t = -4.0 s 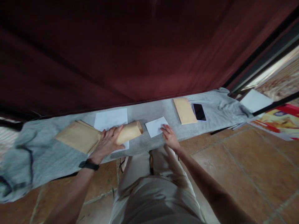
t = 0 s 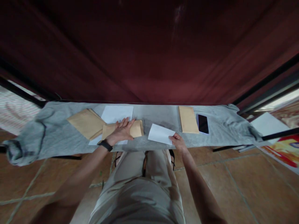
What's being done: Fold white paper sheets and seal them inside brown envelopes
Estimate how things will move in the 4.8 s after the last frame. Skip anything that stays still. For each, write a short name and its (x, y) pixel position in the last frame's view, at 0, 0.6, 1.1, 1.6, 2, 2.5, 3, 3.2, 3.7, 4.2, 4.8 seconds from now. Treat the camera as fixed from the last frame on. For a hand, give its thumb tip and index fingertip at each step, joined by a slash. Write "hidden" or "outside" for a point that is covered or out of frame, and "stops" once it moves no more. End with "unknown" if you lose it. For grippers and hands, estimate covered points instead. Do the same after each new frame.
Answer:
folded white paper: (161, 134) (162, 131) (156, 134) (155, 135) (155, 135) (154, 132) hidden hidden hidden hidden hidden
brown envelope: (122, 131) (125, 132) (126, 132) (128, 133) (131, 134) (135, 133) (136, 133) (137, 133) (138, 132) (144, 128) (149, 120)
left hand: (132, 139)/(134, 120) (134, 139)/(136, 120) (136, 140)/(139, 122) (137, 141)/(141, 124) (141, 142)/(145, 125) (143, 142)/(148, 126) (144, 142)/(149, 125) (144, 142)/(149, 125) (145, 142)/(150, 126) (147, 141)/(150, 126) (154, 135)/(151, 134)
right hand: (169, 137)/(168, 135) (169, 135)/(168, 132) (165, 135)/(168, 139) (162, 134)/(162, 139) (159, 133)/(161, 140) (153, 135)/(152, 138) (153, 135)/(150, 136) (153, 135)/(150, 137) (155, 136)/(156, 131) (155, 134)/(156, 133) (157, 133)/(158, 132)

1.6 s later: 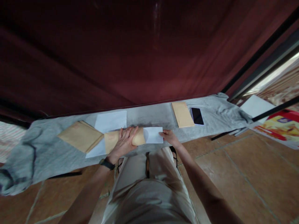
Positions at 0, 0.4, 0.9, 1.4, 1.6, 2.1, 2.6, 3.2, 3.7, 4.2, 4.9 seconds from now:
brown envelope: (124, 139) (128, 139) (132, 137) (133, 137) (134, 137) (135, 136) (141, 131) (144, 122) (145, 121) (144, 123) (141, 123)
left hand: (136, 145)/(137, 128) (140, 145)/(140, 127) (142, 145)/(144, 128) (143, 144)/(144, 127) (143, 144)/(145, 127) (144, 144)/(146, 127) (145, 143)/(146, 127) (151, 136)/(149, 135) (151, 136)/(147, 134) (146, 137)/(143, 134) (144, 131)/(145, 126)
right hand: (159, 133)/(160, 138) (156, 133)/(159, 139) (150, 135)/(150, 139) (151, 136)/(148, 137) (151, 136)/(148, 138) (153, 136)/(153, 132) (153, 134)/(153, 133) (154, 133)/(155, 132) (154, 133)/(154, 132) (159, 132)/(157, 128) (151, 140)/(147, 134)

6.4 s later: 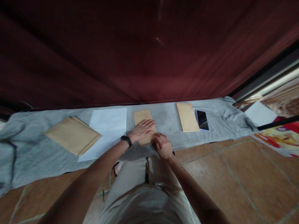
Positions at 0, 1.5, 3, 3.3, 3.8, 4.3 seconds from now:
left hand: (152, 132)/(156, 125) (147, 133)/(149, 127) (152, 133)/(155, 126) (153, 144)/(154, 133) (141, 131)/(143, 124) (142, 130)/(144, 122)
right hand: (157, 142)/(153, 136) (153, 143)/(150, 137) (156, 141)/(151, 137) (157, 141)/(151, 138) (155, 141)/(150, 137) (151, 143)/(148, 135)

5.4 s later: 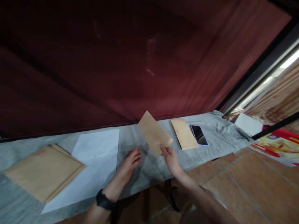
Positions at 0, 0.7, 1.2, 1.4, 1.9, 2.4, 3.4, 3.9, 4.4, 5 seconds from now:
brown envelope: (155, 133) (142, 152) (143, 151) (143, 151) (143, 152) (144, 151) (144, 150) (145, 151) (143, 147) (142, 137)
left hand: (138, 149)/(140, 148) (138, 157)/(133, 148) (136, 147)/(136, 140) (141, 140)/(141, 132) (145, 139)/(146, 132) (149, 146)/(151, 138) (155, 167)/(157, 154) (139, 157)/(138, 151) (142, 156)/(139, 151) (144, 151)/(142, 146)
right hand: (159, 147)/(155, 147) (156, 152)/(150, 154) (147, 166)/(143, 155) (147, 166)/(143, 156) (151, 163)/(144, 157) (153, 157)/(147, 157) (158, 149)/(153, 151) (157, 148)/(156, 150) (153, 151)/(153, 152) (152, 147)/(151, 142)

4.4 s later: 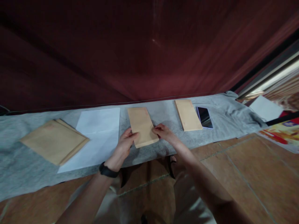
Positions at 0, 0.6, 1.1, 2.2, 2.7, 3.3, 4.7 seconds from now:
brown envelope: (143, 126) (141, 116) (140, 117) (139, 122) (142, 129) (140, 132) (143, 124)
left hand: (141, 134)/(138, 129) (143, 129)/(141, 125) (140, 125)/(133, 116) (132, 121)/(129, 116) (131, 122)/(123, 112) (145, 125)/(143, 117) (148, 144)/(154, 137)
right hand: (153, 130)/(153, 131) (152, 126)/(151, 122) (153, 126)/(149, 121) (155, 127)/(155, 127) (154, 134)/(154, 134) (154, 138)/(154, 139) (157, 134)/(157, 134)

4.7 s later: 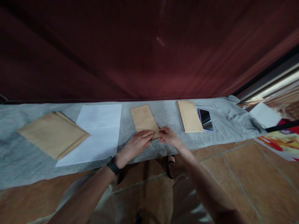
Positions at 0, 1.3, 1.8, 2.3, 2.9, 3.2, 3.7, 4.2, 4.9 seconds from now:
left hand: (149, 143)/(156, 136) (147, 144)/(153, 141) (148, 145)/(154, 141) (152, 145)/(153, 141) (153, 147)/(155, 141) (153, 147)/(155, 141) stops

